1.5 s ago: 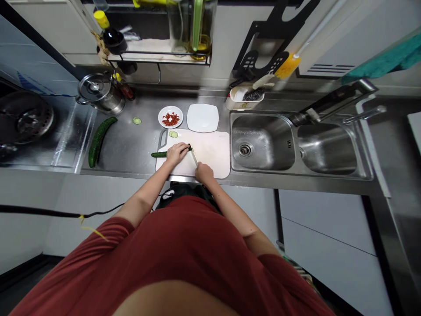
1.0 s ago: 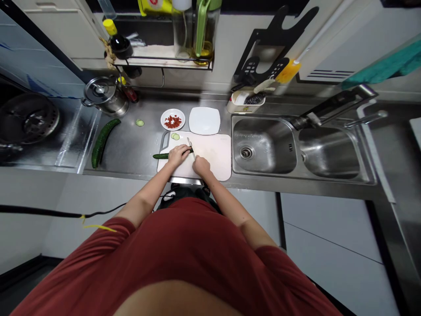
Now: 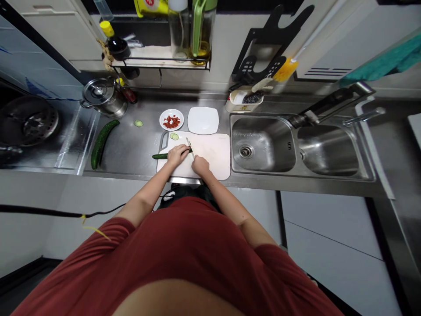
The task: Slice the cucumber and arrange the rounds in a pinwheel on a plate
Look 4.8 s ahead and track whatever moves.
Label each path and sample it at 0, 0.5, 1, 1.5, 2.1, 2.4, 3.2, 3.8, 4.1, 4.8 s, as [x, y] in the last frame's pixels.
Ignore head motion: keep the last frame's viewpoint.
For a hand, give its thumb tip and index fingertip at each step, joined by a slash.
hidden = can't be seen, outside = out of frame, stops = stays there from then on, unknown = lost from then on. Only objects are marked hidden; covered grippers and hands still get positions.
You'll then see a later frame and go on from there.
kitchen knife with black handle: [193, 154] [196, 162] [202, 160] [209, 159] [209, 159] [209, 159] [210, 159] [210, 159] [210, 158] [200, 155]
cucumber round: hidden hidden [195, 150] [195, 150] hidden hidden [175, 136] stops
left hand: [188, 151]/[190, 149] [188, 151]/[190, 148] [186, 145]/[187, 139] [195, 152]/[196, 151] [178, 136]/[178, 138] [174, 136]/[174, 135] [175, 140]/[174, 136] [175, 139]/[174, 135] [177, 138]/[176, 135] [188, 150]/[189, 148]
right hand: [196, 162]/[195, 161] [200, 170]/[199, 169] [209, 168]/[207, 166] [214, 165]/[212, 158] [217, 164]/[215, 161] [216, 165]/[215, 163] [216, 165]/[214, 162] [216, 165]/[214, 162] [216, 165]/[214, 161] [203, 162]/[203, 161]

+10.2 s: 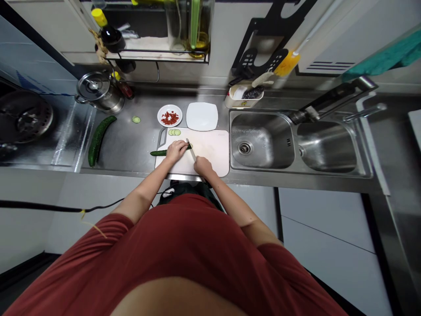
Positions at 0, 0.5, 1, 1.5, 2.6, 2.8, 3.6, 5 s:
kitchen knife with black handle: [193, 155] [192, 151] [194, 158] [191, 151] [192, 151] [193, 154] [204, 162] [209, 161]
cucumber round: hidden hidden hidden hidden hidden hidden [198, 153] [182, 134]
left hand: [187, 147]/[189, 146] [187, 147]/[189, 146] [187, 147]/[188, 145] [187, 147]/[188, 146] [187, 147]/[188, 146] [187, 147]/[188, 145] [197, 148]/[195, 149] [181, 135]/[180, 133]
right hand: [198, 163]/[196, 162] [196, 161]/[194, 159] [197, 166]/[196, 165] [195, 160]/[193, 159] [195, 160]/[194, 159] [196, 163]/[195, 161] [212, 169]/[210, 167] [217, 168]/[215, 165]

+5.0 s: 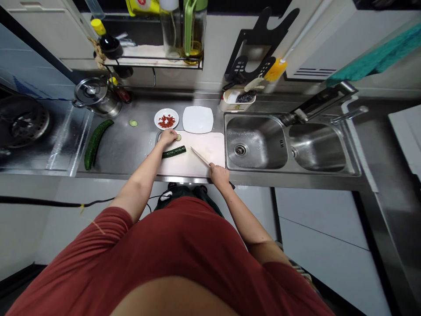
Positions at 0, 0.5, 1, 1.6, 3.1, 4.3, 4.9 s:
kitchen knife with black handle: [206, 162] [207, 162] [207, 162] [207, 159] [190, 155] stops
left hand: [178, 138]/[176, 136] [177, 134]/[177, 132] [177, 139]/[177, 136] [170, 132]/[169, 130] [183, 150]/[185, 148] stops
right hand: [213, 169]/[211, 167] [213, 169]/[212, 167] [212, 167]/[211, 166] [210, 166]/[211, 166] [194, 162]/[193, 161] stops

